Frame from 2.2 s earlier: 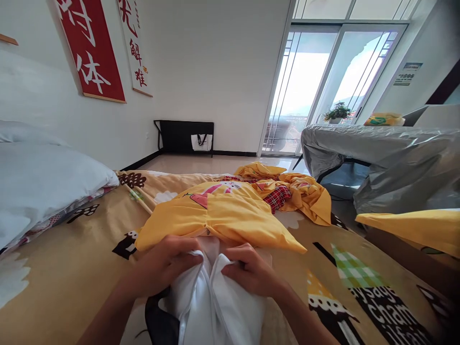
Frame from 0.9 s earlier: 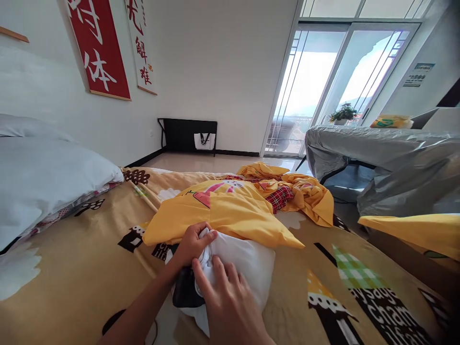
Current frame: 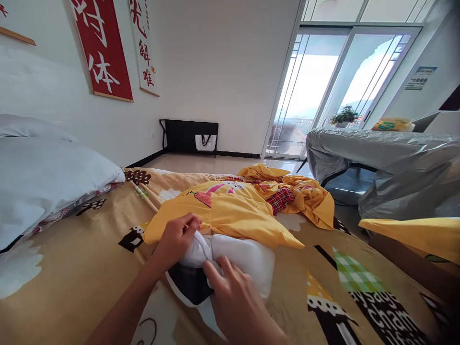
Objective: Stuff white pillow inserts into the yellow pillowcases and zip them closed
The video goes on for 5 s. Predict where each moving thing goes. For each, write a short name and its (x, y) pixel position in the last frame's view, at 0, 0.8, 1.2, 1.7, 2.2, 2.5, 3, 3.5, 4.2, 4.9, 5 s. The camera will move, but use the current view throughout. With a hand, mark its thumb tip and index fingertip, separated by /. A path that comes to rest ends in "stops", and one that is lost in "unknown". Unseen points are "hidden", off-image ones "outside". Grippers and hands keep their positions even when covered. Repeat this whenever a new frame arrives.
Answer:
white pillow insert: (226, 268) (225, 270) (229, 265) (228, 278) (242, 277) (235, 275) (251, 276) (257, 268) (265, 257) stops
yellow cartoon-print pillowcase: (223, 211) (224, 210) (211, 205) (223, 212) (232, 214) (226, 212) (220, 212) (217, 225) (222, 205) (222, 208) (221, 204)
left hand: (200, 220)/(199, 230) (177, 223)/(178, 208) (190, 230)/(198, 227) (203, 225)/(199, 231) (220, 245)/(223, 244) (202, 232)/(201, 238) (193, 230)/(193, 233) (229, 260)/(232, 271) (191, 229)/(197, 235) (214, 235)/(218, 239) (201, 222)/(205, 226)
right hand: (222, 289)/(205, 273) (227, 283)/(211, 279) (266, 277)/(244, 262) (224, 261)/(208, 253) (237, 250)/(223, 241) (232, 253)/(220, 236) (194, 293)/(192, 268) unknown

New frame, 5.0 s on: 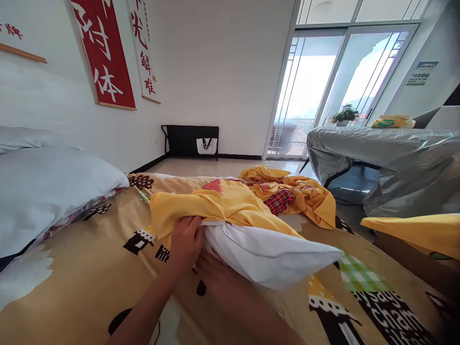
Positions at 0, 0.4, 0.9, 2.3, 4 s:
white pillow insert: (262, 255) (224, 241) (228, 257) (212, 290) (219, 266)
yellow cartoon-print pillowcase: (219, 205) (201, 197) (199, 211) (203, 226) (202, 226)
left hand: (200, 223)/(205, 227) (174, 219)/(168, 228) (207, 237)/(221, 230) (202, 232)/(208, 226) (244, 289)/(254, 264)
right hand: (203, 266)/(196, 263) (249, 283)/(244, 252) (246, 274)/(247, 236) (195, 316)/(189, 300) (220, 263)/(215, 240)

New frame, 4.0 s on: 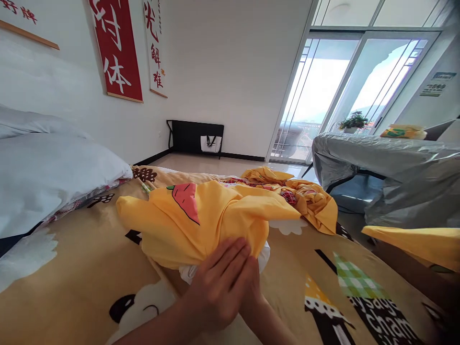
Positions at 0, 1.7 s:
white pillow insert: (219, 261) (237, 288)
yellow cartoon-print pillowcase: (207, 220) (238, 188)
right hand: (220, 258)/(217, 236) (196, 196)/(190, 167)

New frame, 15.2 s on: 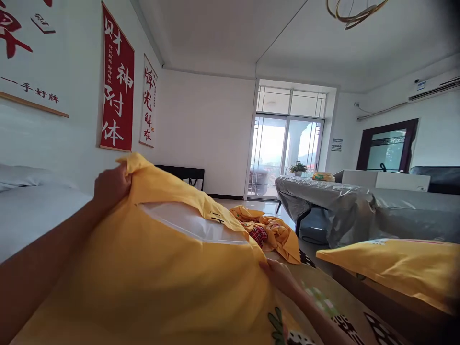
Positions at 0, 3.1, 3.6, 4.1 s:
white pillow insert: (190, 225) hidden hidden (186, 238)
yellow cartoon-print pillowcase: (165, 268) hidden hidden (182, 192)

